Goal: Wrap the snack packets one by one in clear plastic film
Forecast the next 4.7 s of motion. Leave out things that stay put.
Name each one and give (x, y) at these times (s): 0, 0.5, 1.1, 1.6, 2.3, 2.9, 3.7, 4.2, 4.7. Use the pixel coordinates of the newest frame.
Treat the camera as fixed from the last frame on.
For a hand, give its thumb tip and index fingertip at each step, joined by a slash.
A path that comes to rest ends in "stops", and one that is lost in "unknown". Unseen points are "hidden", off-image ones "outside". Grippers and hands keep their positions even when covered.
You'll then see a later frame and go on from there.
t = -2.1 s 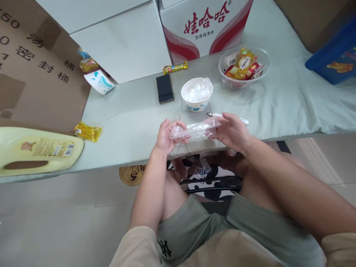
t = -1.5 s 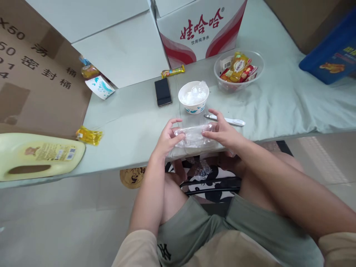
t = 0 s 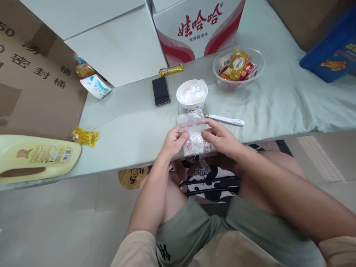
clear plastic film sheet: (194, 133) (196, 138) (194, 132) (191, 131) (161, 106) (191, 98) hidden hidden hidden
white paper bowl with blue pattern: (192, 96) (192, 96) (192, 96) (192, 96) (192, 96) (193, 97) (270, 79) (285, 65) (259, 24)
left hand: (193, 132)/(191, 128) (192, 137)/(188, 133) (193, 136)/(190, 129) (194, 134)/(189, 133) (157, 103)/(156, 104) (187, 99)/(189, 102) (259, 97)/(268, 94) (212, 132)/(216, 135) (199, 132)/(204, 134)
right hand: (198, 135)/(195, 128) (198, 134)/(200, 133) (197, 134)/(201, 133) (196, 135)/(199, 135) (189, 127)/(185, 131) (202, 113)/(196, 111) (275, 93)/(282, 80) (299, 75)/(311, 64) (272, 82)/(273, 79)

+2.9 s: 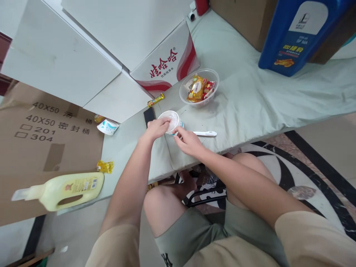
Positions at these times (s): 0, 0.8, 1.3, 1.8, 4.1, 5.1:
white paper bowl with blue pattern: (170, 122) (222, 98) (235, 80) (181, 38) stops
pink translucent plastic bowl: hidden hidden hidden hidden (109, 118) (89, 136)
pile of film-wrapped snack packets: hidden hidden hidden hidden (98, 115) (72, 132)
left hand: (166, 125)/(170, 125) (212, 116)/(221, 111) (187, 150)/(191, 151) (179, 151)/(183, 153) unknown
right hand: (174, 137)/(172, 135) (229, 107)/(234, 94) (253, 83)/(262, 69) (237, 90)/(237, 87) (111, 130)/(105, 125) (90, 146)/(86, 147)

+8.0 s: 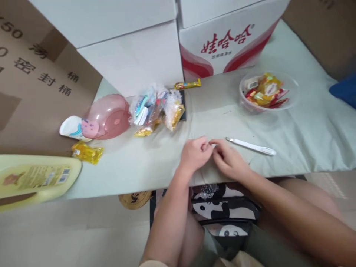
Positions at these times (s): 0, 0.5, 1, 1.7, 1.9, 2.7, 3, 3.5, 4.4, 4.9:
white paper bowl with blue pattern: (77, 128) (77, 128) (75, 129) (66, 132) (29, 110) (223, 115) (221, 104) stops
yellow snack packet: (144, 131) (144, 131) (144, 131) (144, 131) (144, 131) (144, 131) (144, 131) (119, 147) (217, 144) (216, 146)
clear plastic film sheet: (144, 130) (144, 130) (144, 130) (144, 130) (144, 130) (144, 130) (144, 130) (116, 147) (218, 142) (219, 145)
white utility knife: (251, 146) (251, 146) (251, 146) (251, 146) (251, 146) (251, 146) (251, 146) (251, 146) (235, 140) (237, 145)
right hand: (213, 154)/(205, 146) (208, 167)/(195, 161) (213, 167)/(200, 162) (202, 170)/(200, 173) (205, 172)/(201, 174) (236, 129)/(240, 117) (226, 135)/(230, 132) (224, 143)/(225, 140) (231, 145)/(232, 145) (221, 154)/(223, 138)

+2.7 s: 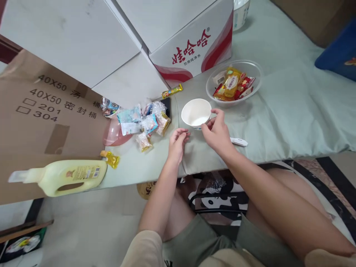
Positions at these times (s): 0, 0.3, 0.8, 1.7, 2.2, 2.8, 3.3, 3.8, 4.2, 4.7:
white paper bowl with blue pattern: (196, 114) (191, 105) stops
yellow snack packet: (144, 142) (144, 142) (120, 151) (188, 141) (188, 143) (177, 135) (179, 136) (186, 147) (195, 139) (194, 141)
clear plastic film sheet: (144, 141) (144, 141) (119, 151) (188, 139) (189, 141) (179, 135) (181, 136) (182, 145) (182, 140) (182, 143)
white utility knife: (236, 141) (236, 141) (236, 141) (199, 136) (200, 140) (196, 137) (209, 131) (211, 135) stops
left hand: (186, 132)/(184, 131) (171, 134)/(170, 133) (130, 155)/(116, 154) (180, 140)/(174, 139) (192, 150)/(183, 136) (178, 139)/(170, 127) (176, 139)/(171, 126) (173, 139)/(178, 139) (164, 144)/(161, 137) (167, 139)/(165, 142)
right hand: (203, 126)/(209, 114) (193, 133)/(197, 129) (192, 139)/(194, 136) (197, 141)/(201, 140) (189, 149)/(195, 135) (199, 142)/(198, 132) (215, 133)/(213, 130) (196, 149)/(189, 137) (221, 133)/(214, 134) (210, 142)/(209, 144)

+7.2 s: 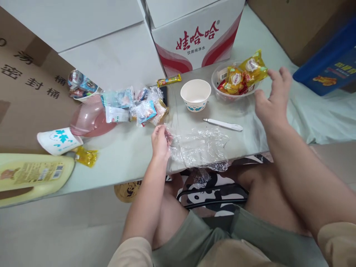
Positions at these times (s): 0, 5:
yellow snack packet: (254, 68) (252, 77)
right hand: (253, 94)/(263, 72) (211, 139)/(207, 117)

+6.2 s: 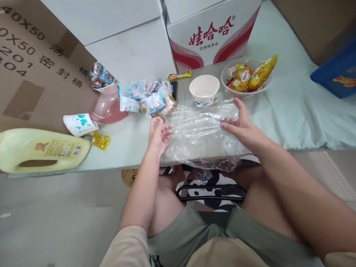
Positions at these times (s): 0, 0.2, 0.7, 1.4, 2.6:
clear plastic film sheet: (201, 133) (198, 140) (202, 134) (199, 142) (198, 138)
left hand: (166, 117)/(161, 120) (167, 123)/(158, 120) (176, 131)/(176, 126) (170, 119)/(167, 125) (185, 130)/(187, 131)
right hand: (219, 124)/(228, 101) (220, 127)/(223, 108) (226, 124)/(225, 120) (229, 123)/(226, 121) (203, 133)/(203, 131)

